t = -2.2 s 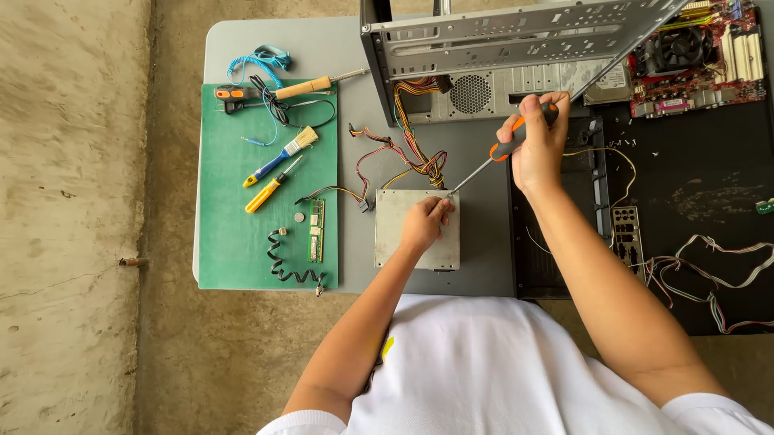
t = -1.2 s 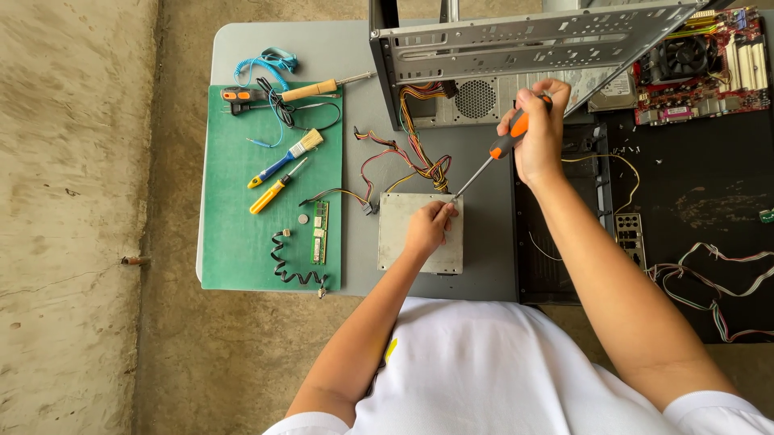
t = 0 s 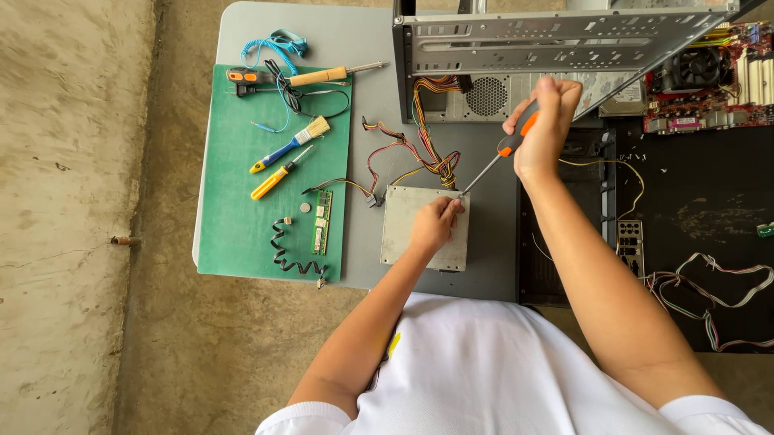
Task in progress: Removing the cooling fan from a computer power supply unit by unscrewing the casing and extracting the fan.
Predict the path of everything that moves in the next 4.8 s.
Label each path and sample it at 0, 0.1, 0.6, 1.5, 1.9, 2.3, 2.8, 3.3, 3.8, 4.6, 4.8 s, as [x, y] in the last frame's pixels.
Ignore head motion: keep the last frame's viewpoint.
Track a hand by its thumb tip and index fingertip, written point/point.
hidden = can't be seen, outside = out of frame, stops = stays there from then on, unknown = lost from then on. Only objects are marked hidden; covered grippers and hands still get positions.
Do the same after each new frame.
orange and gray screwdriver: [509, 144] [507, 140] [509, 141] [518, 145] [523, 146] [537, 154] [541, 150] [555, 165] [544, 159] [555, 176] [597, 178]
small silver screw: hidden hidden hidden hidden hidden hidden hidden [483, 190] [483, 190] [485, 184] [510, 177]
right hand: [542, 85]/[545, 96] [541, 72]/[543, 102] [556, 75]/[528, 95] [534, 88]/[554, 96] [533, 108]/[526, 112] [535, 154]/[577, 121] [560, 118]/[575, 90] [572, 151]/[593, 141] [571, 142]/[561, 119] [570, 174]/[585, 156] [625, 172]/[640, 160]

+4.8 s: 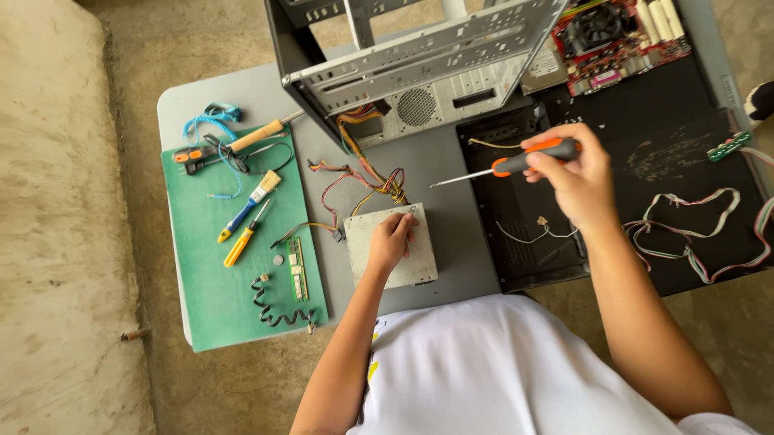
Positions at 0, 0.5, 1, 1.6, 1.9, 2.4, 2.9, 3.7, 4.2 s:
orange and gray screwdriver: [509, 166] [664, 162] [649, 175] [638, 176] [652, 186] [508, 216] [461, 250] [458, 279] [303, 285]
small flat metal strip: hidden hidden hidden hidden hidden [336, 229] [353, 266] [277, 296] hidden
small silver screw: [433, 186] [588, 118] hidden hidden hidden hidden hidden hidden hidden
left hand: [409, 216]/[417, 224] [410, 215]/[417, 229] [409, 215]/[417, 228] [408, 217]/[415, 228] [410, 216]/[417, 228] [347, 228]/[350, 241] [373, 274]/[358, 285] [269, 310]/[280, 316] [298, 291]/[286, 303]
right hand: [530, 154]/[540, 139] [721, 176]/[717, 174] [690, 183]/[695, 183] [682, 186]/[686, 190] [704, 198]/[703, 204] [538, 229]/[494, 219] [457, 270]/[448, 259] [438, 298]/[423, 273] [304, 326]/[291, 286]

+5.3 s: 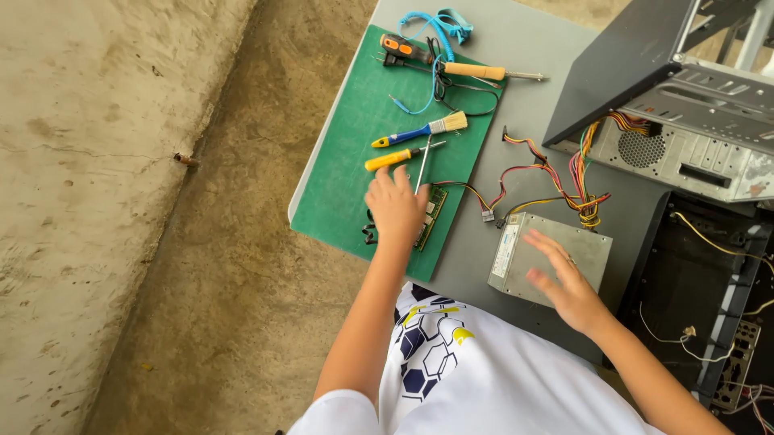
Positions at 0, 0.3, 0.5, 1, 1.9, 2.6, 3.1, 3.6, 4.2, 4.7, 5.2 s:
gray metal power supply cover: [554, 261] [554, 261] [554, 261] [562, 268] [583, 275] [564, 266] [568, 263] [576, 263] [581, 267] [577, 264] [567, 257]
power supply base with circuit board and wires: [550, 262] [550, 262] [550, 262] [563, 271] [594, 280] [576, 273] [586, 273] [601, 273] [617, 278] [621, 277] [612, 270]
left hand: [424, 192]/[401, 172] [539, 331]/[569, 303] [481, 229]/[489, 203] [545, 244]/[522, 218] [566, 253]/[540, 216] [552, 240]/[527, 220] [544, 239]/[523, 220] [550, 235]/[528, 219] [553, 231]/[535, 215] [549, 232]/[537, 211] [542, 229]/[530, 209]
right hand: [525, 271]/[524, 237] [575, 219]/[494, 207] [677, 250]/[551, 233] [631, 267]/[614, 264] [648, 275]/[644, 268] [599, 278]/[602, 268] [604, 275]/[614, 267] [619, 277]/[631, 262] [617, 286]/[639, 268] [611, 288]/[634, 267] [602, 273]/[612, 263]

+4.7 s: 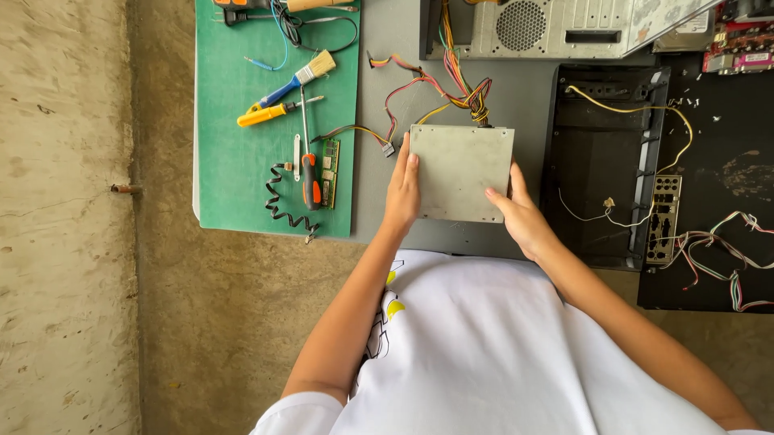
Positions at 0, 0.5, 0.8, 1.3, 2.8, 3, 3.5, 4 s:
gray metal power supply cover: [460, 173] [455, 168] [458, 165] [469, 173] [473, 181] [470, 188] [466, 207] [468, 204]
power supply base with circuit board and wires: [460, 175] [455, 170] [458, 168] hidden [460, 139] stops
left hand: [412, 150]/[406, 131] [410, 148]/[403, 131] [410, 144]/[403, 126] [449, 165]/[417, 154] [458, 181]/[421, 162] [455, 188]/[417, 167] [440, 233]/[411, 173] [437, 228]/[410, 167]
right hand: [482, 187]/[511, 157] [479, 174]/[500, 160] [489, 177]/[501, 159] [495, 159]/[499, 162] [502, 169]/[504, 166] [501, 178]/[502, 168] [492, 227]/[500, 161] [491, 223]/[502, 155]

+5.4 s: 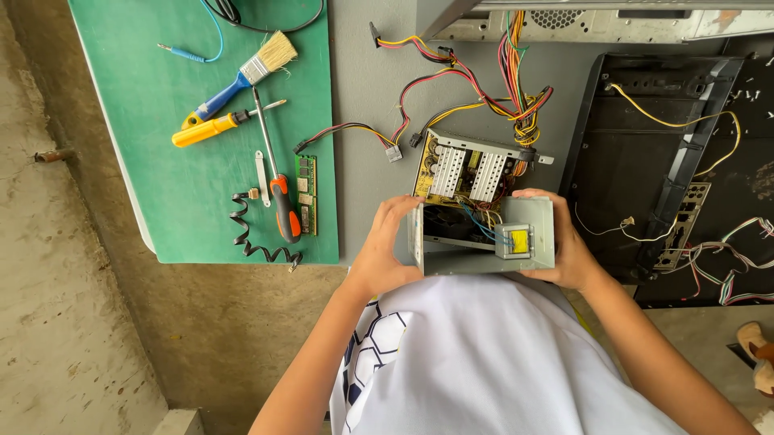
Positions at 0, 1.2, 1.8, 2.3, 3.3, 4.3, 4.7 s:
orange and gray screwdriver: [279, 190] [279, 190] [279, 190] [279, 190] [421, 297] [567, 235] [534, 244]
gray metal power supply cover: [484, 242] [461, 216] [439, 189] [430, 205] [458, 269] [459, 236] [470, 237]
power supply base with circuit board and wires: [469, 176] [469, 176] [512, 201] [504, 196] [513, 208] [513, 208] [531, 230]
left hand: [419, 270]/[423, 203] [455, 207]/[419, 184] [422, 172]/[393, 171] [406, 182]/[372, 160] [478, 349]/[449, 301] [482, 262]/[414, 174] [501, 253]/[439, 171]
right hand: [508, 271]/[529, 199] [561, 201]/[508, 208] [501, 215]/[496, 218] [488, 220]/[489, 203] [498, 350]/[491, 306] [567, 281]/[552, 249] [531, 287]/[517, 268]

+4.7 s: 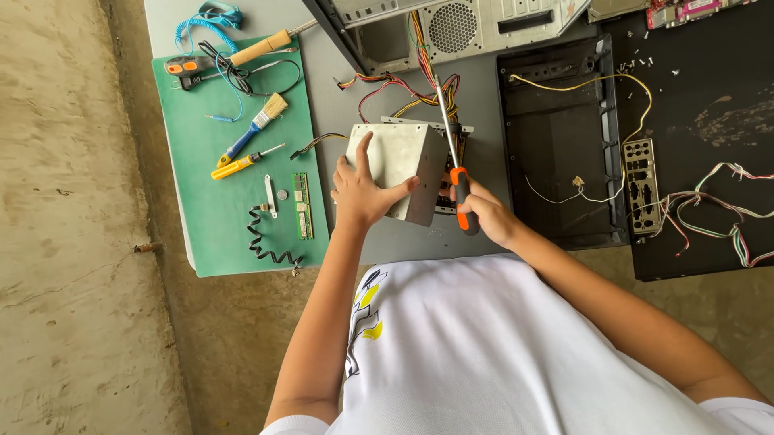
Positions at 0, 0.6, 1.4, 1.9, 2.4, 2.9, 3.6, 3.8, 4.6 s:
orange and gray screwdriver: [460, 181] [520, 195] [509, 217] [512, 213] [508, 179] [508, 182] [504, 189] [507, 181] [519, 174]
left hand: [422, 181]/[368, 133] [435, 211]/[402, 141] [421, 202]/[408, 152] [421, 202]/[409, 149] [420, 203]/[409, 152] [448, 190]/[453, 174] [431, 192]/[424, 134] [426, 188]/[421, 130] [413, 192]/[418, 134]
right hand: [456, 207]/[445, 198] [528, 205]/[521, 196] [516, 218]/[523, 221] [521, 214]/[519, 210] [524, 192]/[530, 175] [520, 181]/[526, 168] [558, 219]/[587, 164] [586, 161]/[580, 166] [560, 181]/[565, 153]

